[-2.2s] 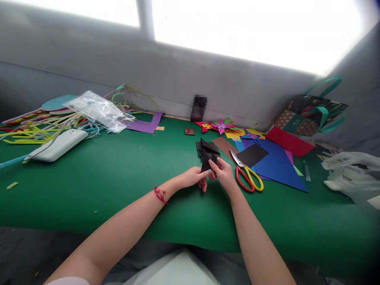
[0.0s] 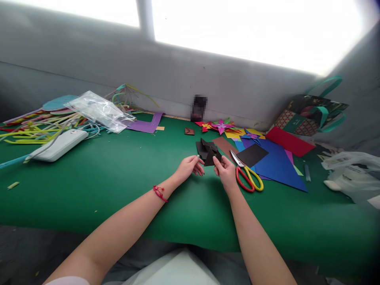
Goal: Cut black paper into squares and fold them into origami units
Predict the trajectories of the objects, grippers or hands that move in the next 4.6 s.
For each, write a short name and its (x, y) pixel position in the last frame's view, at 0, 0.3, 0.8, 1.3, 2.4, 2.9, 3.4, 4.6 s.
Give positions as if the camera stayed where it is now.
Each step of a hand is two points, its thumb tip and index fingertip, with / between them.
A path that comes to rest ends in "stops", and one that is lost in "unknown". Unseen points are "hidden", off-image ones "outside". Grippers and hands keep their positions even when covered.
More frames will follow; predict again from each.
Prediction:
folded black paper: (210, 159) (210, 159) (206, 161) (207, 161) (201, 163) (200, 165) (202, 165) (201, 171)
left hand: (201, 155)/(203, 164) (202, 156)/(205, 164) (209, 166)/(211, 183) (211, 169)/(210, 180) (209, 171)/(206, 179) (209, 174)/(206, 179) (209, 175)/(206, 181) (212, 183)/(212, 186)
right hand: (215, 159)/(220, 166) (215, 159)/(220, 166) (211, 161)/(217, 168) (211, 161)/(214, 168) (209, 163)/(206, 158) (208, 164)/(206, 163) (209, 163)/(214, 172) (207, 167)/(213, 176)

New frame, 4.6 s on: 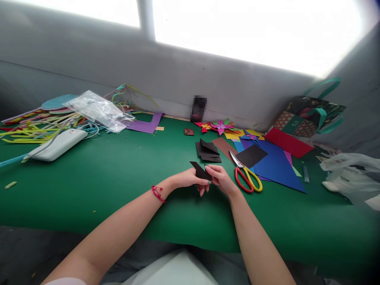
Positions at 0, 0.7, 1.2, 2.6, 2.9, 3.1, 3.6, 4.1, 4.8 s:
folded black paper: (201, 172) (200, 172) (202, 166) (205, 165) (202, 162) (200, 164) (201, 166) (202, 169) (203, 162)
left hand: (211, 184)/(211, 187) (211, 184)/(209, 191) (211, 175)/(210, 184) (206, 164)/(207, 158) (201, 159)/(201, 154) (201, 161)/(200, 160) (202, 165)/(200, 165) (202, 166)/(200, 167) (205, 163)/(202, 165)
right hand: (207, 167)/(212, 176) (206, 170)/(215, 177) (210, 165)/(216, 175) (209, 164)/(209, 153) (211, 165)/(208, 160) (208, 168)/(204, 165) (209, 170)/(203, 168) (209, 172)/(202, 167) (207, 168)/(205, 165)

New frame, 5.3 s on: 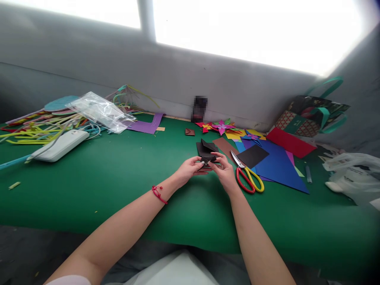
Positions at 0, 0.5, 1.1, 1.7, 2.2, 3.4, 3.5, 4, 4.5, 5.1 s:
left hand: (206, 163)/(207, 161) (209, 166)/(209, 162) (211, 168)/(211, 168) (212, 169)/(211, 168) (211, 166)/(214, 173) (211, 169)/(216, 173) (211, 168)/(215, 172) (211, 168)/(212, 173) (209, 165)/(209, 175) (209, 168)/(209, 180)
right hand: (211, 163)/(210, 163) (212, 163)/(211, 160) (212, 162)/(213, 161) (213, 161)/(214, 160) (216, 160)/(219, 157) (215, 161)/(219, 156) (215, 161)/(218, 156) (212, 162)/(216, 158) (211, 162)/(213, 154) (211, 164)/(210, 168)

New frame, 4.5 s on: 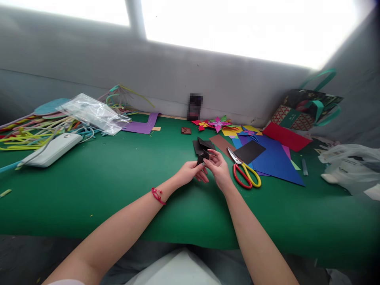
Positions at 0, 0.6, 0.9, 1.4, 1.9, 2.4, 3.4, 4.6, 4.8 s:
folded black paper: (201, 158) (202, 161) (201, 160) (202, 161) (203, 161) (201, 162) (197, 161) (201, 165) (200, 166)
left hand: (205, 162)/(206, 173) (205, 166)/(205, 178) (205, 165)/(205, 177) (207, 167)/(206, 174) (206, 166)/(205, 172) (204, 168)/(202, 175) (201, 165)/(200, 169) (198, 164)/(196, 178) (197, 164)/(195, 178)
right hand: (207, 160)/(209, 152) (207, 162)/(206, 166) (206, 160)/(206, 166) (207, 159)/(207, 165) (206, 159)/(207, 165) (206, 161)/(209, 168) (205, 159)/(205, 164) (203, 161)/(205, 168) (203, 162)/(204, 168)

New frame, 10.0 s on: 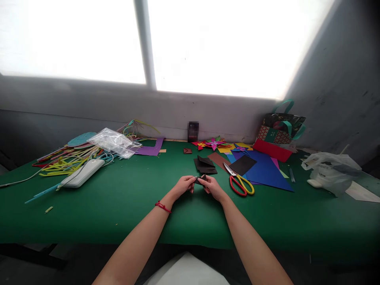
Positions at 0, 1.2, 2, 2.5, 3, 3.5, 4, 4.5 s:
left hand: (197, 177)/(194, 185) (199, 184)/(196, 190) (201, 187)/(199, 191) (201, 186)/(198, 191) (200, 182)/(198, 193) (199, 181)/(197, 194) (198, 177)/(199, 193) (194, 173)/(199, 192)
right hand: (200, 179)/(202, 182) (201, 179)/(204, 187) (200, 179)/(203, 188) (200, 179)/(202, 190) (202, 177)/(203, 187) (202, 176)/(203, 187) (205, 173)/(206, 185) (206, 173)/(206, 185)

